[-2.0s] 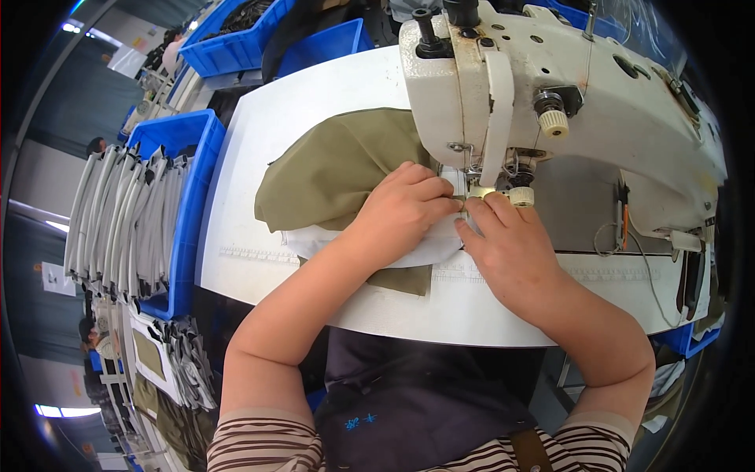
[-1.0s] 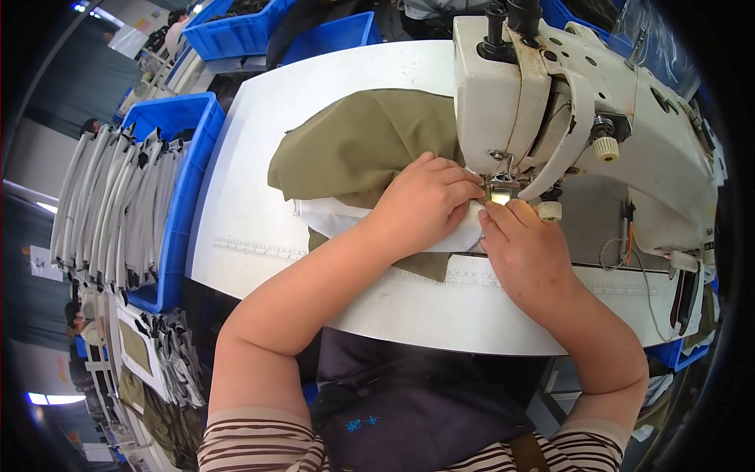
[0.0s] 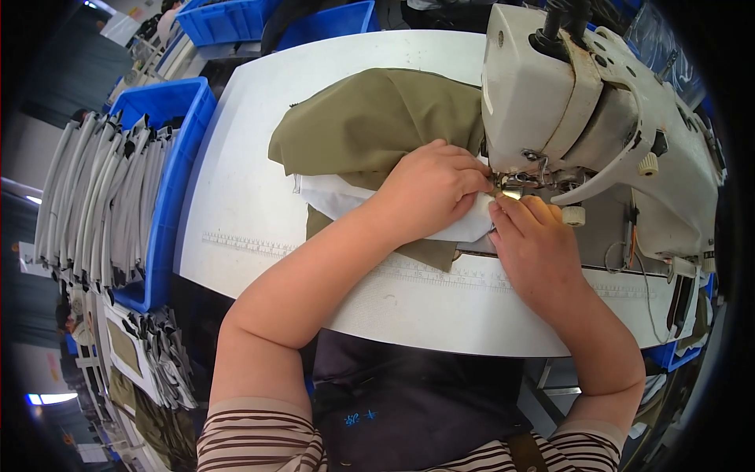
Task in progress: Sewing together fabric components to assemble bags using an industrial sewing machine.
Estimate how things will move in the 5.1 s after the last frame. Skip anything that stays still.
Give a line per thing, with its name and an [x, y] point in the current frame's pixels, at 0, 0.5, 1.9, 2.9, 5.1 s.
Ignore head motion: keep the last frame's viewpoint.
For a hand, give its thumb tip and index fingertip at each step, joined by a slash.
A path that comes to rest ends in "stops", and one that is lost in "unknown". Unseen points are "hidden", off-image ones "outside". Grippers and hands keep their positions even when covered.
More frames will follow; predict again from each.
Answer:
olive bag piece with white lining: [375, 158] [373, 154] [388, 179] [659, 399] hidden
white fabric panel with olive patch: [125, 348] [125, 348] [125, 348] hidden [96, 354]
left hand: [471, 190]/[485, 188] [472, 178]/[483, 175] [371, 159]/[342, 108] [487, 390]/[522, 344] [108, 354]/[108, 344]
right hand: [499, 234]/[497, 206] [501, 231]/[500, 201] [376, 367]/[378, 341] [662, 422]/[659, 415] unknown

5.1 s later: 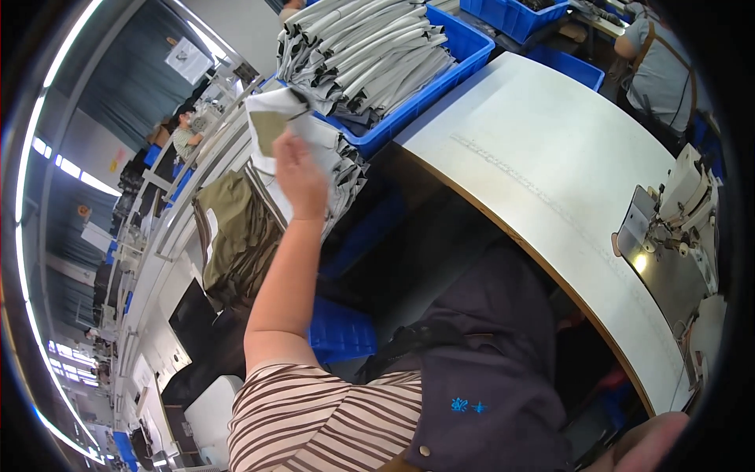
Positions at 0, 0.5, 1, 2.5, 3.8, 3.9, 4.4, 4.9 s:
white fabric panel with olive patch: [276, 132] [578, 211] [580, 211] [581, 214] [582, 232] [583, 233] [589, 242] [587, 262]
left hand: [297, 140]/[298, 135] [609, 282]/[604, 281] [599, 271]/[615, 267] [591, 265]/[599, 254] [593, 275]/[606, 263] [594, 273]/[605, 263] [594, 259]/[607, 259] [595, 259]/[592, 256]

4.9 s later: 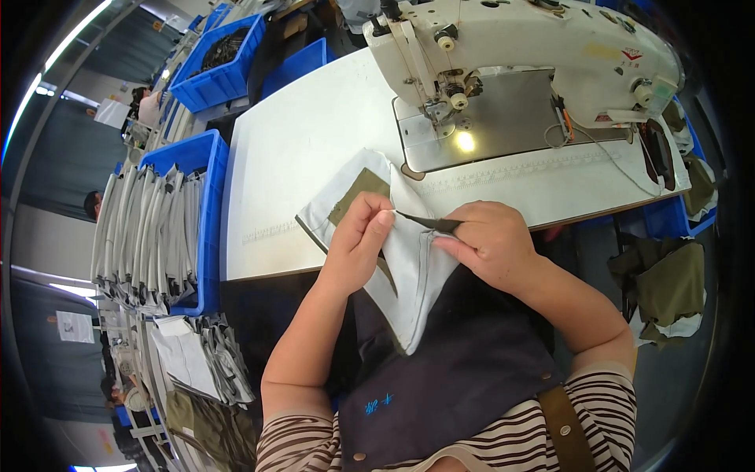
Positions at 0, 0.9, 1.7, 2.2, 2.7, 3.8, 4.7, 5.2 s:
white fabric panel with olive patch: [380, 236] [381, 240] [361, 245] [266, 272] [344, 175] [357, 157] [353, 148] [359, 151]
left hand: [393, 217]/[392, 215] [407, 223]/[401, 226] [381, 244]/[379, 243] [229, 254]/[236, 249] [406, 146]/[396, 149] [427, 134]/[429, 119] [419, 148]/[414, 136] [433, 164]/[420, 158]
right hand: [438, 253]/[465, 245] [444, 246]/[469, 247] [429, 255]/[436, 247] [293, 266]/[287, 257] [412, 187]/[428, 194] [455, 171]/[448, 148] [463, 182]/[454, 170] [473, 153]/[467, 151]

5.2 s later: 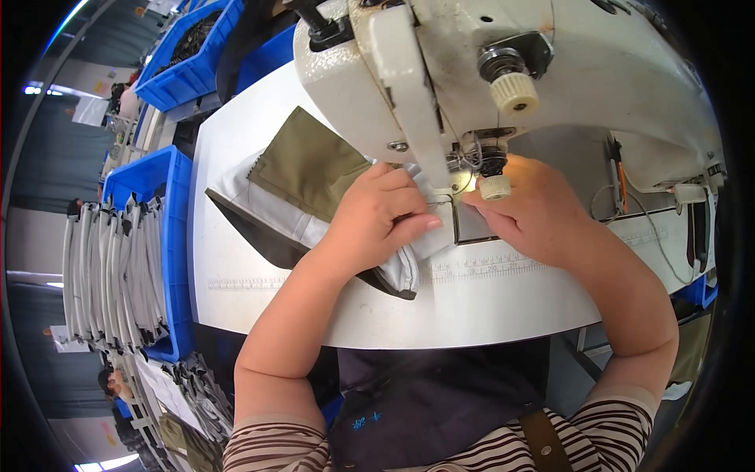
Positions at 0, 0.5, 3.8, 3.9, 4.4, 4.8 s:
white fabric panel with olive patch: [328, 203] [324, 203] [323, 186] [319, 195] [315, 203] [313, 197]
left hand: [433, 224]/[416, 214] [433, 208]/[433, 207] [324, 247]/[335, 222] [297, 240]/[295, 229] [384, 261]/[380, 251] [416, 200]/[414, 192]
right hand: [491, 212]/[482, 209] [467, 248]/[461, 242] [473, 208]/[448, 181] [476, 207]/[447, 173] [465, 216]/[460, 196] [475, 209]/[468, 194]

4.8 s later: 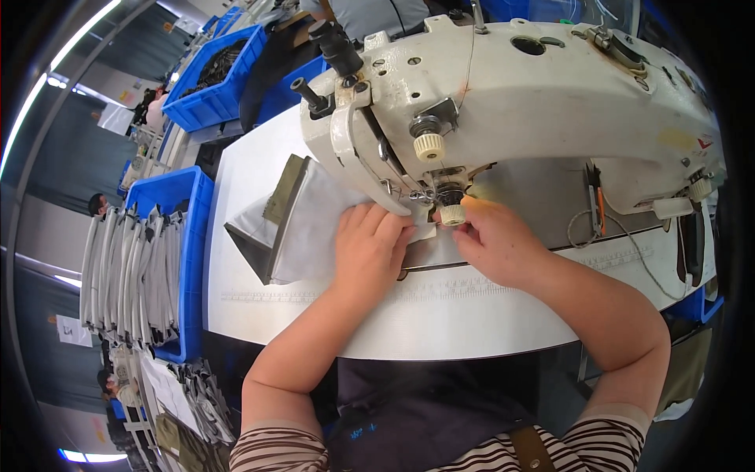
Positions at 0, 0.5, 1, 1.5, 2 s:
white fabric panel with olive patch: [321, 222] [316, 218] [316, 215] [319, 206] [320, 204]
right hand: [460, 237]/[455, 224] [456, 231]/[464, 228] [452, 250]/[445, 239] [450, 232]/[453, 222] [450, 222]/[445, 217]

